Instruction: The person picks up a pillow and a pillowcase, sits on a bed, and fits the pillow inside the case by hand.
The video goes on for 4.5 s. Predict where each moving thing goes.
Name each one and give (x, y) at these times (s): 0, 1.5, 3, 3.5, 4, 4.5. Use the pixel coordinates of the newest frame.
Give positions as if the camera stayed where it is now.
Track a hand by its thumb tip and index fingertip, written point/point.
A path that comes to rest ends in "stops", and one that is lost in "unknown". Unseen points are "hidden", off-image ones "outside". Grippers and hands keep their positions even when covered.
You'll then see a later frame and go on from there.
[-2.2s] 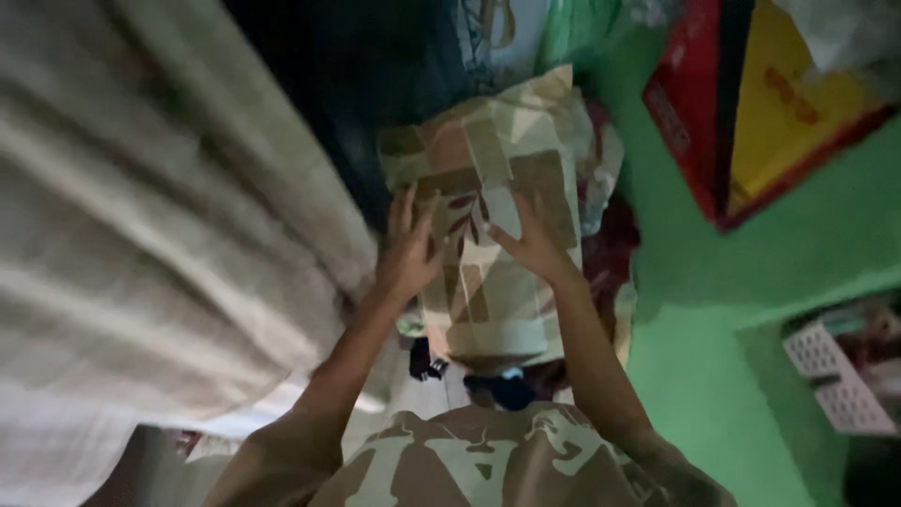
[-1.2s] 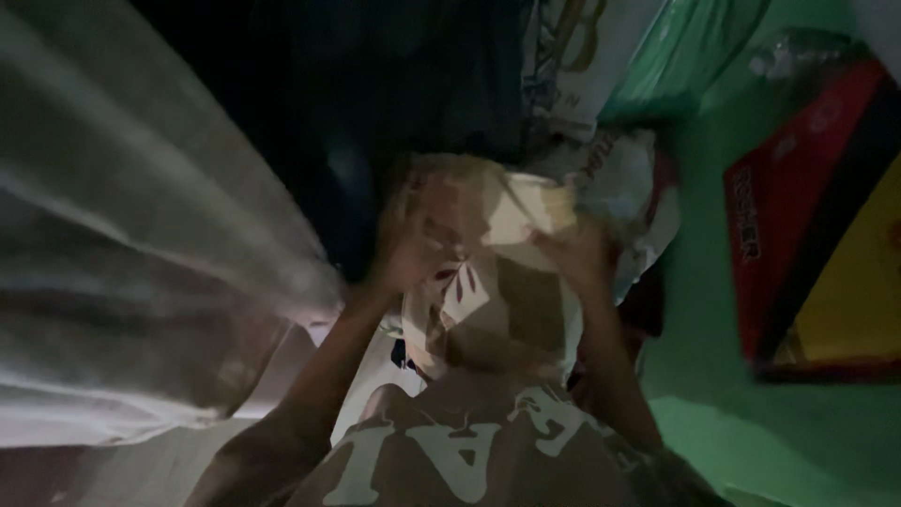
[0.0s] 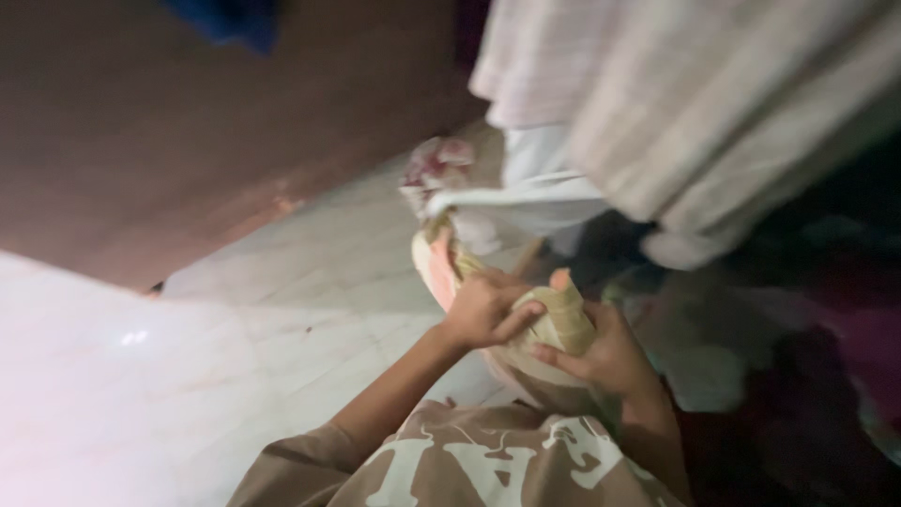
patchwork pillowcase: (514, 317) outside outside outside outside outside
left hand: (541, 310)/(530, 308) outside outside outside outside outside
right hand: (535, 350)/(540, 315) outside outside outside outside outside

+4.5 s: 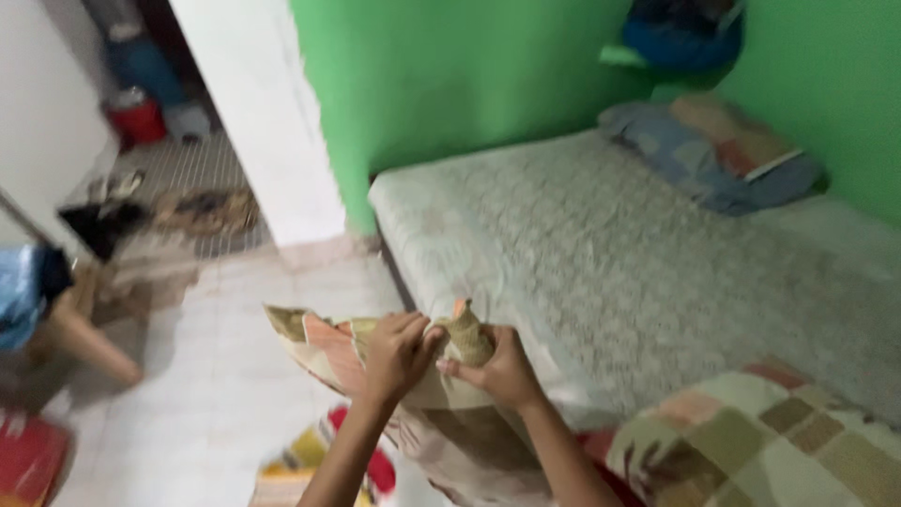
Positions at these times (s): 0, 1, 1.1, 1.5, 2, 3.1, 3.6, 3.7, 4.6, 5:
patchwork pillowcase: (429, 394) (479, 163) (488, 160) (501, 141) (543, 135) (614, 246) (659, 232) (663, 229) (658, 275) (653, 273)
left hand: (440, 329)/(429, 330) (462, 165)/(453, 140) (468, 164)/(462, 140) (493, 162)/(493, 135) (515, 188)/(527, 144) (583, 254)/(600, 250) (627, 222)/(649, 220) (634, 211)/(656, 210) (701, 232)/(708, 235) (671, 257)/(701, 236)
right hand: (442, 364)/(449, 347) (497, 143)/(507, 134) (506, 138)/(517, 131) (521, 116)/(547, 103) (533, 130)/(545, 125) (583, 272)/(619, 268) (580, 264)/(636, 272) (580, 263)/(635, 276) (648, 350)/(645, 348) (626, 335)/(637, 338)

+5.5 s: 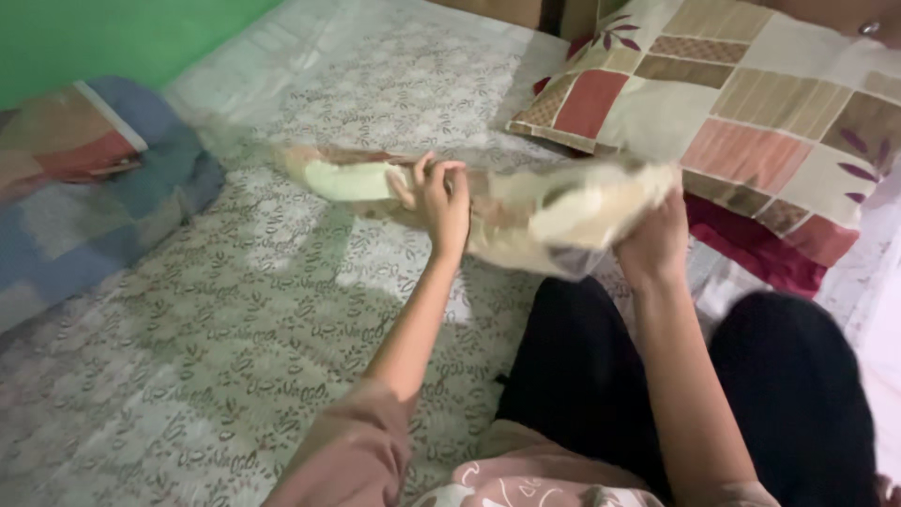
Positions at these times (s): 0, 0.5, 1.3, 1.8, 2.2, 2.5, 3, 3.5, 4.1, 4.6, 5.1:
patchwork pillowcase: (486, 211) (485, 209) (486, 232) (494, 239) (491, 243) (495, 241) (513, 246) (521, 243) (512, 247) (516, 250) (523, 254)
grey-brown pillow: hidden hidden (579, 269) (606, 304) (591, 305) (605, 304) (601, 334) (604, 330) (612, 340) (611, 345) (611, 351)
left hand: (462, 175)/(461, 171) (439, 204)/(425, 197) (553, 240)/(529, 196) (582, 282)/(579, 268) (567, 270)/(561, 275) (588, 272)/(574, 272) (588, 295)/(580, 302) (606, 292)/(601, 282) (615, 287)/(612, 285) (641, 285)/(624, 278) (634, 301)/(635, 276)
right hand: (675, 175)/(636, 155) (570, 209)/(570, 171) (559, 235)/(560, 210) (591, 279)/(589, 281) (611, 285)/(608, 272) (620, 274)/(620, 260) (644, 308)/(644, 286) (663, 312)/(667, 295) (653, 287)/(647, 275) (672, 280)/(676, 275) (646, 291)/(653, 282)

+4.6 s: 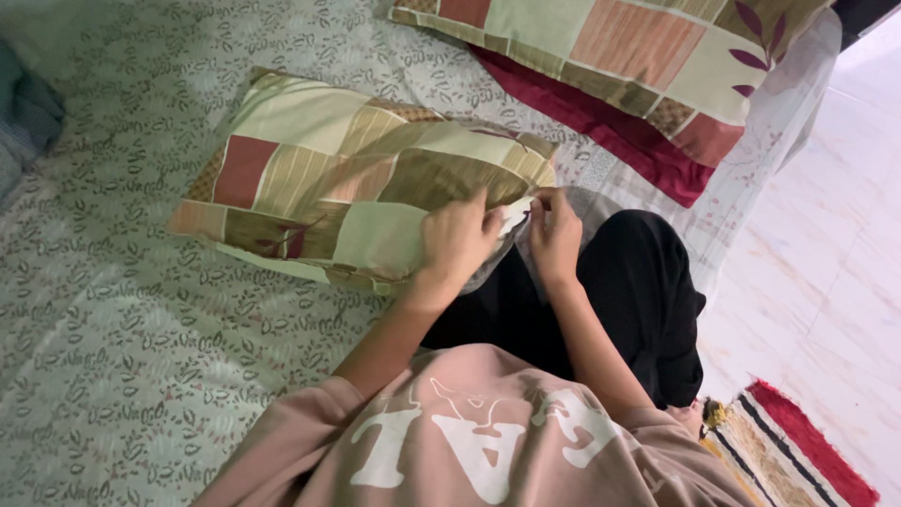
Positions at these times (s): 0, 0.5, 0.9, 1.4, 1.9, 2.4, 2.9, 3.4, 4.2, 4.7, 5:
patchwork pillowcase: (363, 183) (370, 188) (369, 187) (363, 195) (323, 195) (274, 177) (298, 178) (296, 182) (303, 156) (308, 153) (314, 160)
grey-brown pillow: (471, 276) (469, 282) (467, 287) (469, 285) (432, 237) (365, 222) (400, 222) (402, 215) (362, 139) stops
left hand: (498, 212)/(483, 205) (492, 229)/(493, 201) (475, 221)/(482, 211) (480, 219)/(483, 209) (432, 280)/(397, 212) (342, 238)/(326, 199) (368, 242)/(359, 208) (362, 230)/(358, 204) (351, 131)/(346, 113) (344, 137)/(342, 119) (339, 139)/(335, 117)
right hand: (534, 201)/(539, 196) (507, 216)/(514, 205) (503, 231)/(503, 212) (517, 214)/(525, 196) (447, 168)/(454, 158) (367, 166)/(364, 146) (409, 174)/(406, 158) (408, 173)/(416, 157) (366, 90)/(371, 82) (355, 89)/(361, 86) (353, 94)/(360, 88)

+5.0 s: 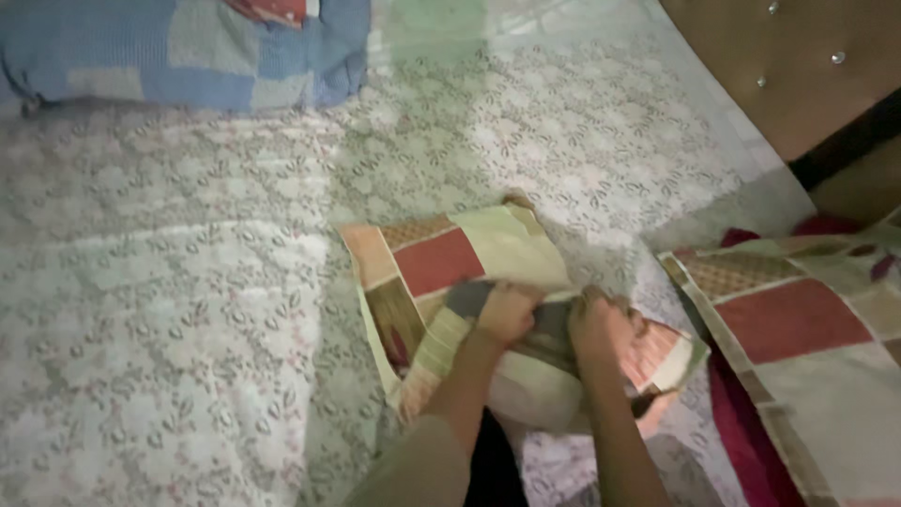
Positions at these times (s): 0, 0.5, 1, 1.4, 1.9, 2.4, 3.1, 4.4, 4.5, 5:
patchwork pillowcase: (493, 310) (496, 320) (499, 343) (494, 362) (488, 377) (491, 354) (365, 399) (393, 410) (389, 411) (389, 420)
grey-brown pillow: (549, 331) (550, 346) (561, 379) (539, 408) (548, 432) (525, 402) (333, 506) outside stops
left hand: (529, 313)/(543, 296) (529, 317)/(544, 305) (590, 393)/(561, 335) (592, 446)/(573, 368) (586, 466)/(557, 393) (514, 377)/(490, 336) (313, 479)/(259, 437) outside outside outside
right hand: (580, 300)/(588, 299) (594, 347)/(600, 328) (611, 371)/(616, 359) (611, 434)/(616, 408) (665, 480)/(730, 467) (670, 399)/(667, 367) (424, 452)/(423, 409) (512, 459)/(513, 465) (511, 448)/(516, 453) (499, 470)/(506, 470)

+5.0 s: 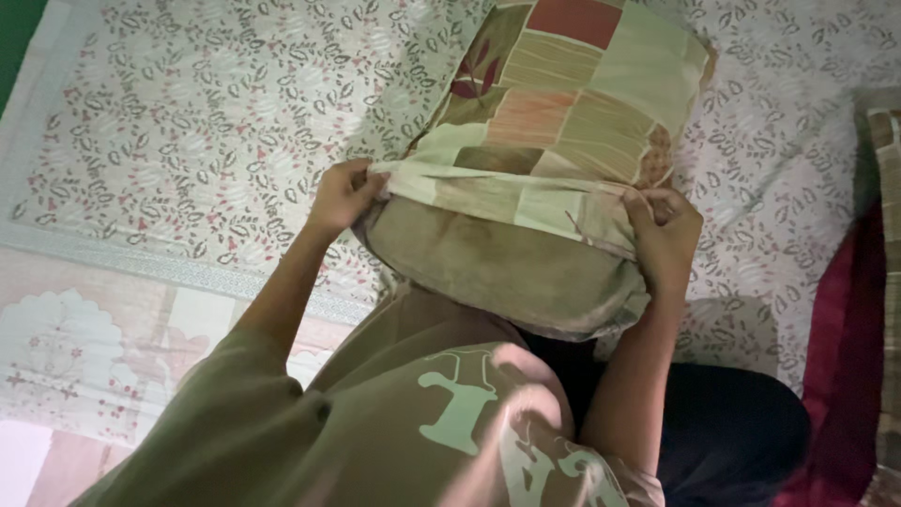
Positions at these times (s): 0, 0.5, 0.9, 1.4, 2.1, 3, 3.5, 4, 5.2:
patchwork pillowcase: (549, 120) (573, 118) (595, 129) (585, 129) (590, 125) (594, 130) (598, 128) (621, 115) (606, 119)
grey-brown pillow: (500, 265) (527, 266) (511, 268) (502, 273) (535, 257) (569, 262) (569, 291) (532, 274) (539, 278)
left hand: (382, 178)/(375, 185) (413, 133)/(440, 131) (477, 110)/(503, 127) (465, 196)/(473, 159) (489, 109)/(507, 119) (516, 109)/(517, 93) (559, 239)/(601, 184) (615, 194)/(619, 177) (656, 345)/(644, 327)
right hand: (631, 195)/(633, 202) (661, 239)/(670, 212) (523, 205)/(532, 162) (543, 171)/(541, 170) (421, 258)/(443, 184) (501, 238)/(523, 238) (454, 264)/(474, 226) (607, 261)/(645, 218) (666, 250)/(672, 243)

